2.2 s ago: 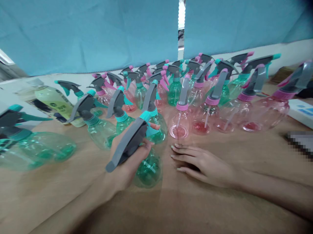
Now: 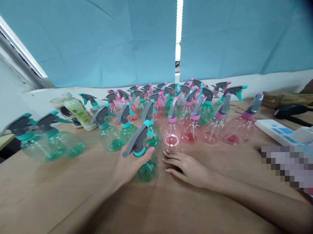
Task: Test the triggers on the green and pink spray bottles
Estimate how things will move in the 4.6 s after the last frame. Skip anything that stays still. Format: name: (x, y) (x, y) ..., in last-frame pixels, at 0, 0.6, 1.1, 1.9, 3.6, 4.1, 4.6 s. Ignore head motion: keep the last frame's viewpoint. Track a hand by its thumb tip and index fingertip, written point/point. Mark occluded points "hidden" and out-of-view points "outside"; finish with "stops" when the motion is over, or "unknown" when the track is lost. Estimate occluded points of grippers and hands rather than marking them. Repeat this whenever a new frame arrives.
green spray bottle with grey and teal trigger head: (144, 159) (139, 168) (77, 166) (85, 141) (84, 137) stops
green spray bottle with grey and teal trigger head: (108, 133) (108, 133) (108, 133) (108, 136) (98, 190) (126, 182) (141, 163)
left hand: (152, 146)/(149, 137) (139, 177)/(133, 161) (83, 169)/(75, 165) (92, 140)/(78, 142) (105, 177)/(103, 153) (130, 161)/(136, 149) (145, 150)/(154, 135)
right hand: (168, 172)/(161, 162) (169, 172)/(162, 163) (128, 167)/(127, 158) (102, 144)/(114, 125) (90, 218)/(95, 178) (117, 217)/(125, 171) (163, 185)/(160, 158)

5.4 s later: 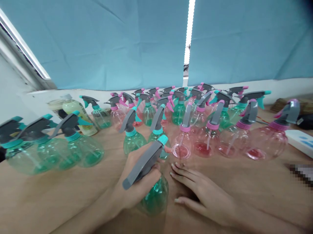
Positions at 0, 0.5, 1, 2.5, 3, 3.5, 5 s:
green spray bottle with grey and teal trigger head: (151, 182) (150, 182) (150, 181) (152, 179) (152, 178) (153, 176) (157, 175)
left hand: (158, 169)/(173, 151) (156, 171)/(170, 154) (157, 168)/(170, 154) (158, 166)/(164, 162) unknown

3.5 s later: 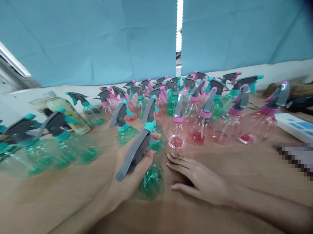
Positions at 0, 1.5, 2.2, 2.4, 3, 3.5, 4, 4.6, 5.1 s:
left hand: (153, 150)/(161, 146) (154, 154)/(164, 138) (153, 155)/(163, 141) (153, 154)/(162, 146) (155, 152)/(163, 138) (155, 150)/(162, 137) (156, 150)/(163, 137) (153, 155)/(163, 140) (152, 155)/(163, 144)

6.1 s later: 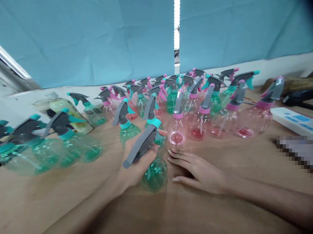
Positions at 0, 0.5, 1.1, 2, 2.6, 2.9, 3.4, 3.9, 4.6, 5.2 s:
left hand: (158, 148)/(165, 139) (158, 147)/(165, 137) (158, 146)/(164, 136) (157, 146)/(163, 135) (154, 149)/(159, 148) (156, 148)/(162, 147) (155, 149)/(161, 134) (155, 150)/(164, 136) (155, 149)/(166, 138) (154, 149)/(162, 138)

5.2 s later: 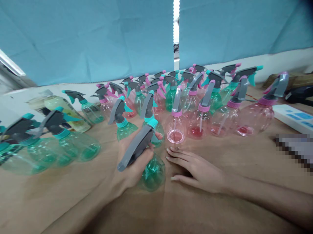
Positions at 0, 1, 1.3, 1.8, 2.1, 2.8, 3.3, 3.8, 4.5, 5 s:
green spray bottle with grey and teal trigger head: (147, 161) (152, 165) (153, 167) (150, 168) (134, 173) (102, 149) (103, 140) (104, 136) (102, 137) (100, 136)
green spray bottle with grey and teal trigger head: (125, 130) (125, 130) (125, 130) (125, 130) (125, 130) (125, 130) (127, 134) (130, 132) (130, 136) (131, 146)
right hand: (173, 180)/(165, 157) (173, 181)/(165, 157) (173, 181)/(166, 157) (173, 181)/(165, 158) (174, 182)/(166, 158) (150, 166)/(148, 154) (126, 145)/(129, 125) (122, 143)/(133, 121) (122, 148)/(134, 127) (123, 160)/(132, 137)

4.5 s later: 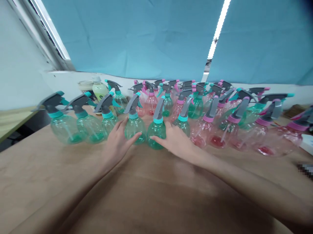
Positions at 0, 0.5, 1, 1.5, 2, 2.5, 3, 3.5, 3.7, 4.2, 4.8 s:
green spray bottle with grey and teal trigger head: (157, 129) (158, 137) (159, 160) (172, 168) (186, 159) (188, 155) (190, 153) stops
left hand: (139, 131)/(130, 117) (136, 130)/(128, 115) (162, 155)/(154, 131) (183, 155)/(186, 141) (198, 148)/(206, 135) unknown
right hand: (153, 137)/(163, 121) (155, 146)/(162, 129) (151, 176)/(161, 149) (160, 197)/(173, 165) (204, 182)/(198, 161) (211, 177)/(202, 157) (213, 177)/(203, 156) stops

